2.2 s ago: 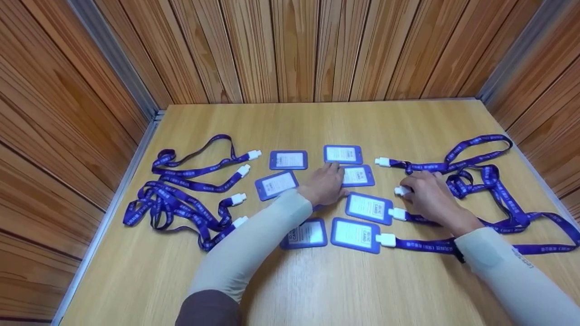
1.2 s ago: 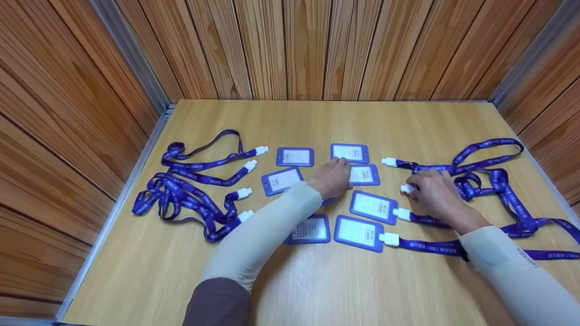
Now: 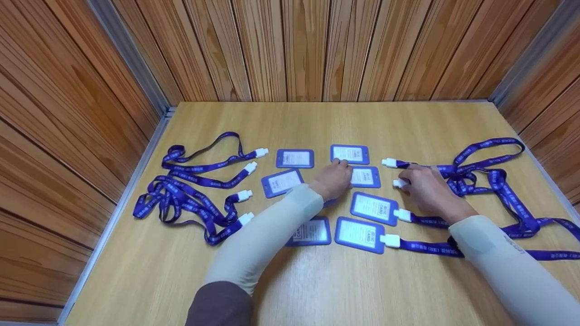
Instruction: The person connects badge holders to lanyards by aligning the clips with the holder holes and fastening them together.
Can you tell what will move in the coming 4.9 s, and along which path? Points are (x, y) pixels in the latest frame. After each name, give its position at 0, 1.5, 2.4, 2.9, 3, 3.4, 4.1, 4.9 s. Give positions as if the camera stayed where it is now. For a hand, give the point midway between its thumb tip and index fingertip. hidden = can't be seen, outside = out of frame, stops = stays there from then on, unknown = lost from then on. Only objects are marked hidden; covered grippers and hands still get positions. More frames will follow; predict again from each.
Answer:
right hand: (403, 184) (397, 182) (397, 183) (394, 182) (394, 182) (391, 181) stops

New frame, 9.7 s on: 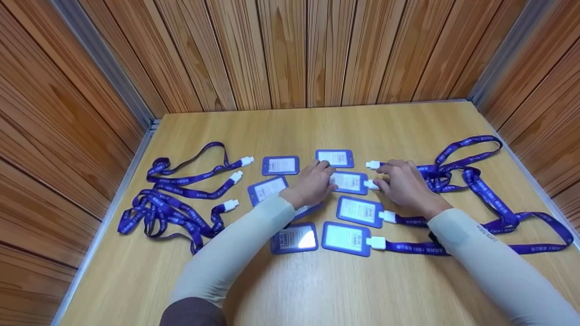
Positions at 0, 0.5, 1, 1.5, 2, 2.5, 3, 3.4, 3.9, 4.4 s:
left hand: (341, 178) (336, 176) (335, 174) (334, 172) (333, 166) (331, 160) stops
right hand: (379, 177) (382, 170) (379, 165) (378, 169) (377, 168) (379, 166) (378, 164) stops

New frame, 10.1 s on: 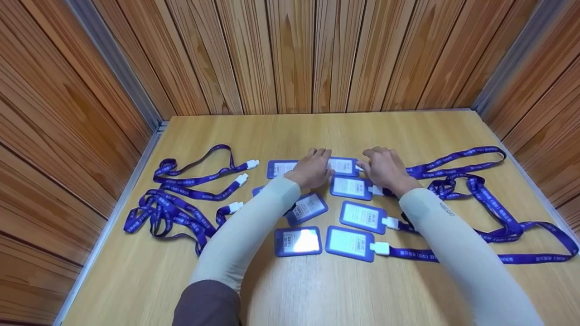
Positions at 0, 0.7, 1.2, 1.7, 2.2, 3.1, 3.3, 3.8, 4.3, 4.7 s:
left hand: (337, 160) (333, 163) (321, 166) (312, 171) (300, 177) (285, 184) (281, 186) (271, 193) (254, 221) (245, 233)
right hand: (364, 158) (363, 161) (357, 165) (348, 169) (346, 174) (340, 182) (339, 183) (334, 188) (331, 193) (327, 199)

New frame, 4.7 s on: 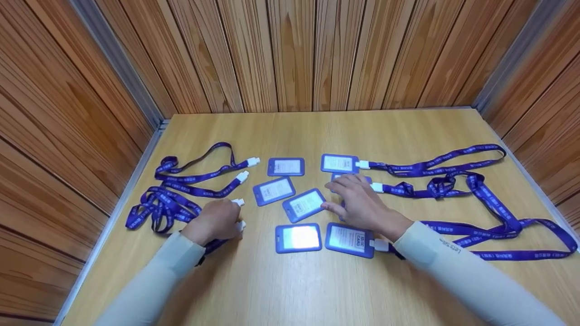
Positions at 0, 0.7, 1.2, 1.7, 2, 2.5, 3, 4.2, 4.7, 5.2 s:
left hand: (245, 229) (251, 224) (261, 228) (267, 231) (271, 235) (272, 240) (274, 243) (276, 242) stops
right hand: (327, 196) (317, 223) (313, 237) stops

